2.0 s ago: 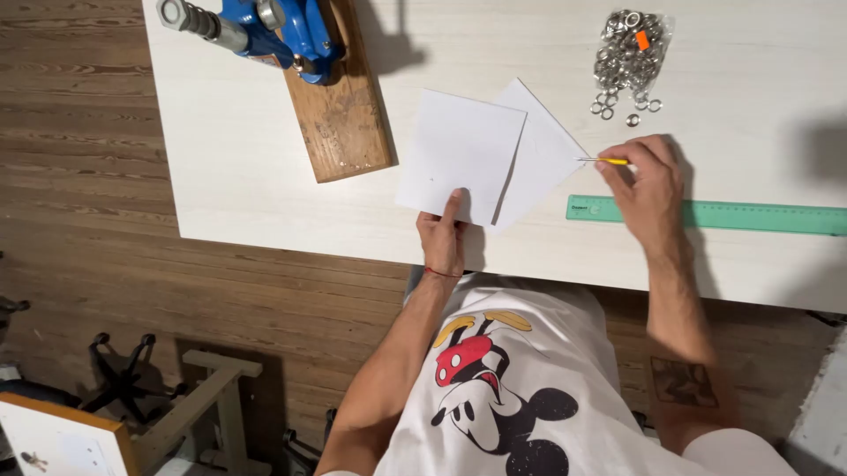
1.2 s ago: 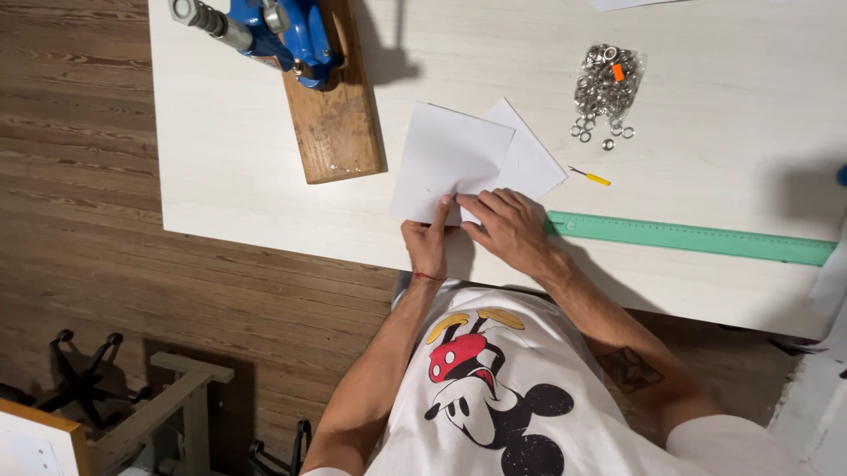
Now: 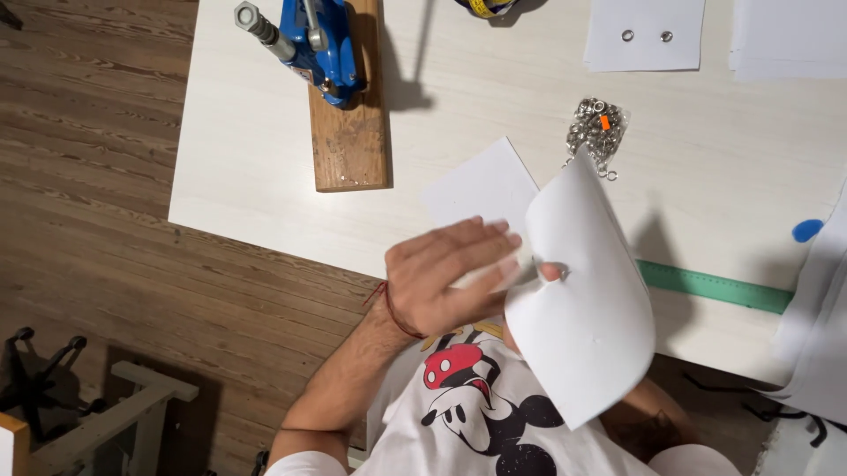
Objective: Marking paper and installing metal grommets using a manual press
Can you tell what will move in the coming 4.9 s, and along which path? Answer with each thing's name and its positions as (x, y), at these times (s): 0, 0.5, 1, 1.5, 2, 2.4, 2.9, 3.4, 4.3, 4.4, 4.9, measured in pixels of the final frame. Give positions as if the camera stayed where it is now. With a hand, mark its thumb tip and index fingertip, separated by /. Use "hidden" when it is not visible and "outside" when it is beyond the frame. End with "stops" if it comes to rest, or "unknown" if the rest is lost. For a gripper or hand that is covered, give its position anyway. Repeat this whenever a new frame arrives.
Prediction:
white square sheet with two holes: (585, 291) (608, 303) (590, 370) (552, 280) (511, 306) (458, 237) (461, 234) (485, 218) (468, 209) (476, 211) (451, 215)
left hand: (530, 281)/(533, 265) (556, 276)/(564, 263) (531, 299)/(532, 255) (493, 310)/(510, 300) (435, 321)/(449, 278) (438, 249)/(431, 244) (436, 255)/(443, 242) (462, 206)/(450, 182) (458, 204)/(455, 213) (465, 208)/(462, 219) (463, 214)/(457, 232)
right hand: (528, 256)/(530, 242) (556, 273)/(554, 246) (566, 280)/(557, 241) (576, 288)/(550, 221) (593, 317)/(544, 225) (540, 243)/(515, 229) (500, 243)/(490, 236) (527, 276)/(539, 269) (485, 239)/(482, 225) (479, 234)/(473, 232) (483, 238)/(468, 235)

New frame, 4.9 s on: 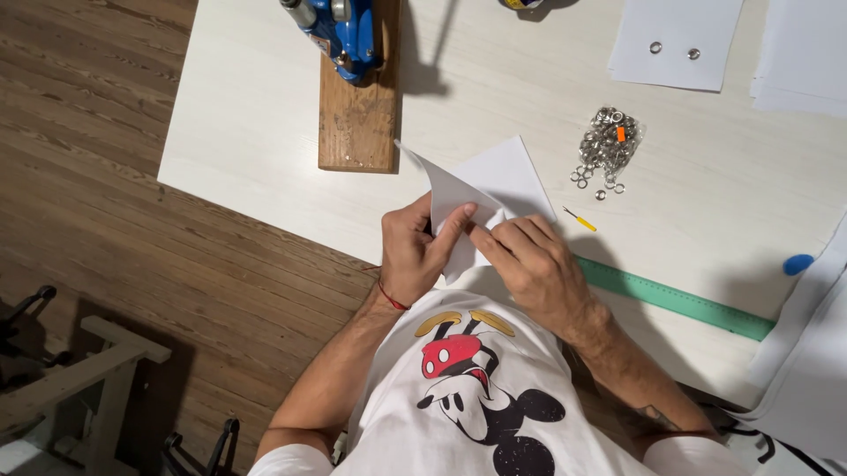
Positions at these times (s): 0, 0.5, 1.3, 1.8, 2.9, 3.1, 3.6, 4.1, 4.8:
white square sheet with two holes: (457, 209) (461, 208) (484, 205) (521, 224) (451, 194) (452, 195) (456, 196) (459, 188) (459, 188)
silver grommet: (600, 196) (600, 196) (600, 196) (600, 196) (600, 198) (598, 197) (517, 209) (433, 221) (433, 221)
left hand: (468, 210)/(460, 226) (475, 235)/(460, 252) (462, 262)/(449, 278) (460, 225)/(469, 223) (424, 202)/(412, 207) (422, 232)/(413, 195) (429, 226)/(420, 213) (435, 226)/(429, 211) (441, 224)/(429, 210)
right hand: (487, 237)/(472, 232) (483, 234)/(470, 235) (462, 313)/(470, 296) (467, 271)/(459, 249) (596, 204)/(602, 192) (597, 202)/(603, 196) (495, 214)/(498, 206) (432, 225)/(442, 221) (439, 229)/(437, 223)

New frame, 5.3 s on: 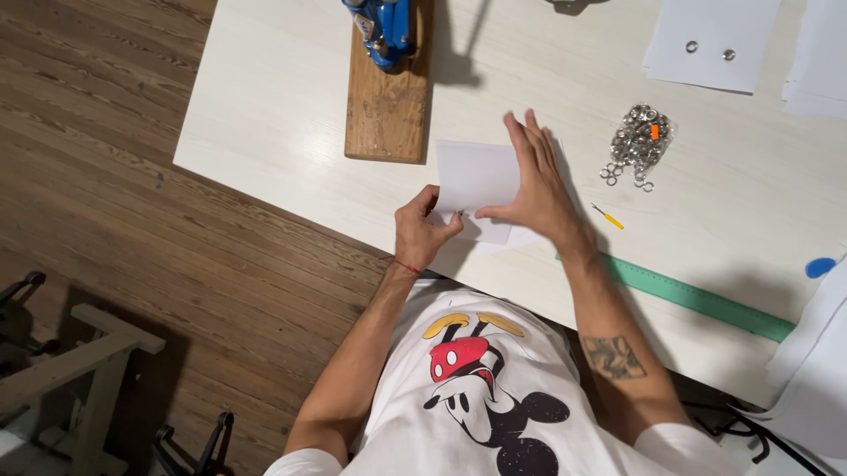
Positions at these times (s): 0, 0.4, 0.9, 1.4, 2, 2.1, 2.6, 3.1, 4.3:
white square sheet with two holes: (476, 189) (475, 210) (501, 187) (599, 418) (617, 451) (611, 456) (605, 462) (595, 458) (400, 120)
silver grommet: (462, 214) (469, 217) (478, 228) (561, 350) (612, 430) (612, 438) (602, 435) (598, 420) (358, 93)
left hand: (457, 217)/(449, 198) (466, 220)/(455, 200) (477, 234)/(460, 207) (533, 358)/(534, 363) (568, 449)/(583, 446) (577, 457)/(583, 461) (586, 435)/(585, 443) (574, 413)/(581, 416) (375, 107)/(375, 120)
right hand: (470, 221)/(509, 117) (503, 236)/(457, 168) (595, 214)/(522, 159) (599, 368)/(601, 356) (661, 423)/(625, 406) (667, 439)/(658, 447) (655, 436)/(623, 438) (644, 431)/(628, 428) (411, 93)/(418, 87)

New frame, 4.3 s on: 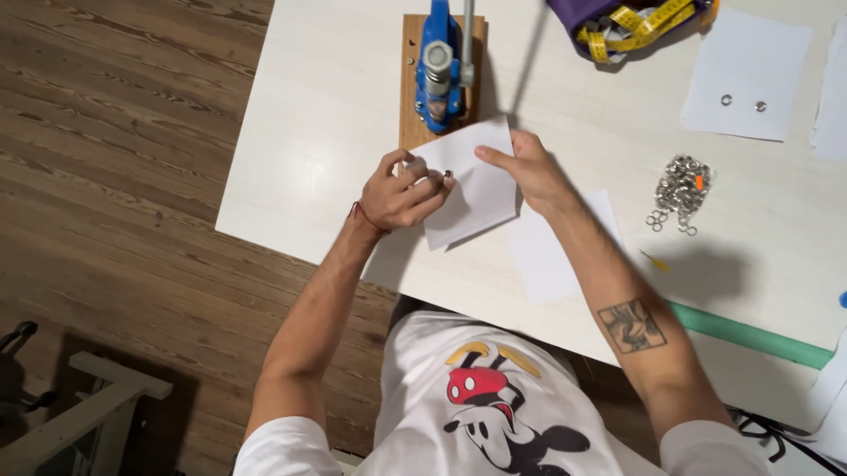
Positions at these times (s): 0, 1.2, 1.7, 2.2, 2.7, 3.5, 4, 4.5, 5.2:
white square sheet with two holes: (466, 182) (452, 143) (461, 133) (465, 131) (464, 133) (461, 131) (453, 139) stops
thin silver washer ring: hidden hidden hidden (657, 227) (651, 226) (535, 165) hidden hidden hidden
left hand: (449, 176)/(445, 187) (418, 127)/(437, 117) (411, 132)/(442, 115) (407, 128)/(438, 111) (406, 133)/(439, 114) (405, 135)/(441, 111) (412, 136)/(441, 115) (419, 135)/(438, 118) (421, 135)/(441, 111)
right hand: (473, 154)/(477, 146) (460, 96)/(466, 94) (555, 142)/(571, 130) (667, 233)/(675, 227) (647, 228)/(657, 228) (540, 160)/(546, 155) (445, 103)/(444, 101) (438, 109)/(443, 102) (443, 112)/(446, 106)

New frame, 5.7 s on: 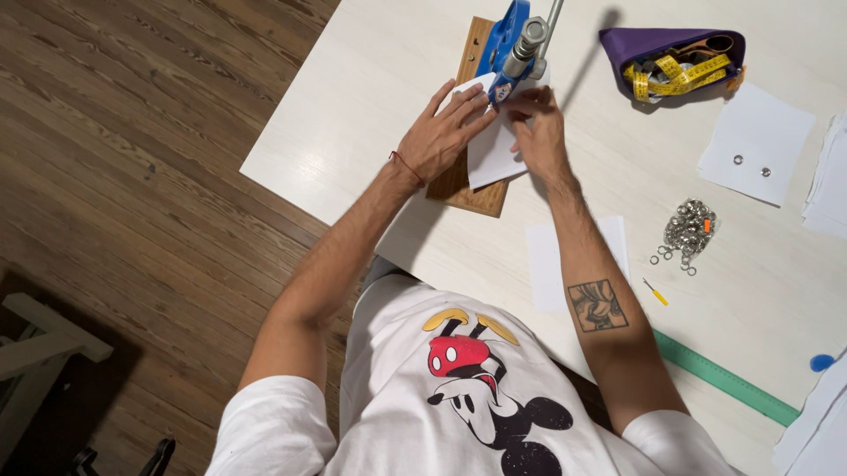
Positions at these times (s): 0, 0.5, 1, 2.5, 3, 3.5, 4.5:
white square sheet with two holes: (495, 135) (504, 133) (504, 133) (488, 86) (488, 86) (488, 86) (504, 138)
metal lever of the blue grommet press: (551, 26) (551, 26) outside (534, 52) (537, 57) (539, 61) (558, 5)
left hand: (470, 125)/(496, 109) (470, 120)/(495, 105) (480, 121)/(494, 112) (542, 8)/(512, 34) outside/(524, 34) outside/(526, 21) (476, 131)/(467, 130)
right hand: (509, 110)/(499, 101) (573, 23)/(559, 21) outside (566, 115)/(539, 155) unknown

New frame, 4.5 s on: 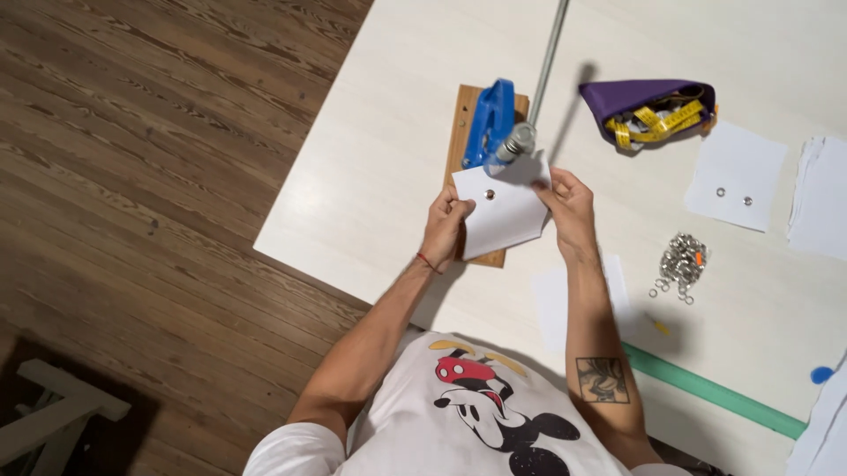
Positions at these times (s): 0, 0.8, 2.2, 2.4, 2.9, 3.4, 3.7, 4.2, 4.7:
white square sheet with two holes: (503, 205) (543, 289) (544, 298) stops
silver grommet: (490, 194) (535, 272) hidden hidden hidden hidden hidden hidden (524, 272)
silver grommet: hidden hidden hidden (683, 274) (677, 283) (678, 285) (680, 288) stops
left hand: (477, 203)/(468, 202) (526, 274)/(514, 254) (546, 271)/(555, 252) (542, 272)/(549, 253) (539, 273)/(544, 255) (538, 273)/(546, 256) (535, 274)/(544, 258) stops
right hand: (532, 181)/(540, 170) (626, 297)/(637, 286) (673, 283)/(683, 277) (668, 281)/(682, 272) (668, 285)/(679, 278) (670, 289)/(680, 285) (673, 292)/(688, 284) (668, 293)/(683, 283) (671, 297)/(687, 291)

